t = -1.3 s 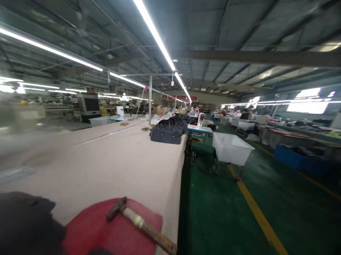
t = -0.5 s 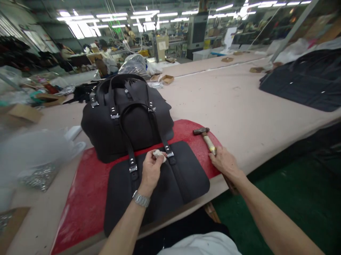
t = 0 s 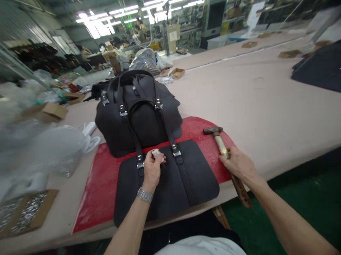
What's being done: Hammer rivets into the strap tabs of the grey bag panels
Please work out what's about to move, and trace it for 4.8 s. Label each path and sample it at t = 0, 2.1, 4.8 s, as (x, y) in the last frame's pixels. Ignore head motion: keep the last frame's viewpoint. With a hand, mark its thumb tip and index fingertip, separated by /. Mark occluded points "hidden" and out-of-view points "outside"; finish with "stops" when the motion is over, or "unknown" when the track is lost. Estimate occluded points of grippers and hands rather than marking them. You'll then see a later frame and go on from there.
wooden-handled hammer: (226, 159) (269, 185) (269, 185)
white-wrapped rivet punch: (157, 154) (148, 129) (128, 185)
grey bag panel with strap: (166, 181) (194, 150) (237, 111)
left hand: (160, 154)/(158, 152) (162, 128)/(152, 133) (127, 184)/(130, 185)
right hand: (222, 155)/(228, 152) (211, 110)/(215, 108) unknown

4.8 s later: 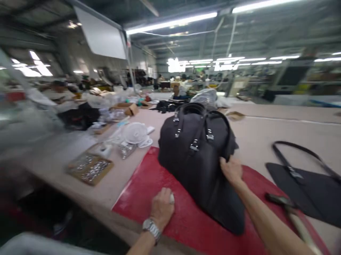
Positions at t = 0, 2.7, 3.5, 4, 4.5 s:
wooden-handled hammer: (299, 227) outside outside (327, 228) (322, 228)
white-wrapped rivet punch: (172, 198) (218, 189) (224, 193) (232, 201) (231, 202)
left hand: (171, 196)/(172, 199) (225, 192)/(221, 189) (233, 200)/(227, 194) (237, 209)/(235, 202) (236, 209)/(234, 204)

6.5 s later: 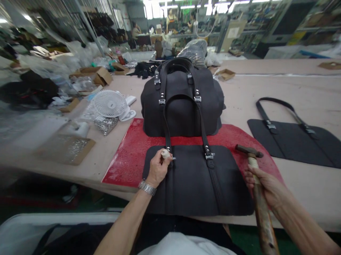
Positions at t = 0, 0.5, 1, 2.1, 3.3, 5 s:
wooden-handled hammer: (258, 193) (210, 162) (211, 172) (317, 191) hidden (262, 162)
white-wrapped rivet punch: (166, 154) (169, 158) (168, 158) (185, 132) (162, 133) hidden
grey bag panel with strap: (194, 180) (194, 180) (194, 180) (194, 184) (211, 186) (322, 137)
grey bag panel with strap: (181, 99) (181, 99) (181, 99) (181, 99) (181, 99) (189, 103)
left hand: (171, 158)/(169, 153) (174, 162)/(173, 157) (172, 161)/(173, 157) (204, 135)/(192, 130) (174, 139)/(165, 136) (167, 96)/(160, 100)
right hand: (247, 169)/(249, 171) (199, 158)/(208, 162) (204, 173)/(210, 176) (183, 164)/(185, 153) (233, 142)/(241, 140) (258, 137)/(258, 136)

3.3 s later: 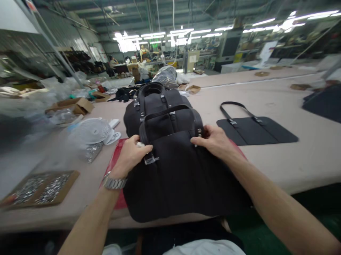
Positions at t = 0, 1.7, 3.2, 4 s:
wooden-handled hammer: hidden (227, 152) (230, 157) (237, 169)
white-wrapped rivet punch: (141, 145) hidden (177, 151) (195, 150)
grey bag panel with strap: (184, 177) (252, 129) stops
grey bag panel with strap: (159, 108) (165, 116) (182, 179) (182, 179)
left hand: (151, 148)/(143, 147) (145, 115)/(139, 119) (184, 152)/(180, 150) (201, 153)/(196, 149)
right hand: (191, 140)/(198, 138) (220, 133)/(221, 132) (218, 155)/(224, 150) (228, 158)/(228, 159)

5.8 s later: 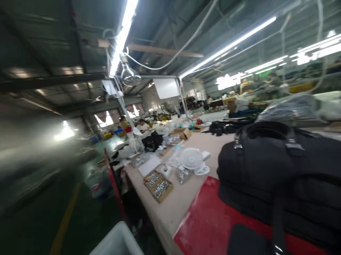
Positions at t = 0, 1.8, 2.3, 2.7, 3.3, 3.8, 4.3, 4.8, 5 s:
white-wrapped rivet punch: hidden (266, 241) (276, 249) (269, 245) outside outside outside outside outside

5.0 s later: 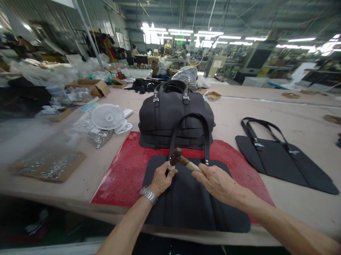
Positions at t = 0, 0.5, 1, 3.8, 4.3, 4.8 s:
wooden-handled hammer: (209, 176) (208, 178) (211, 181) hidden hidden (250, 179)
white-wrapped rivet punch: (171, 167) (169, 169) (170, 167) hidden hidden (155, 150)
grey bag panel with strap: (176, 111) (176, 111) (176, 111) (187, 114) (186, 111) (182, 176)
left hand: (175, 171)/(175, 168) (175, 171)/(174, 168) (175, 170)/(175, 167) (163, 96)/(156, 99) (171, 82)/(165, 82) (161, 150)/(153, 151)
right hand: (195, 172)/(202, 178) (198, 171)/(205, 176) (202, 178)/(207, 184) unknown

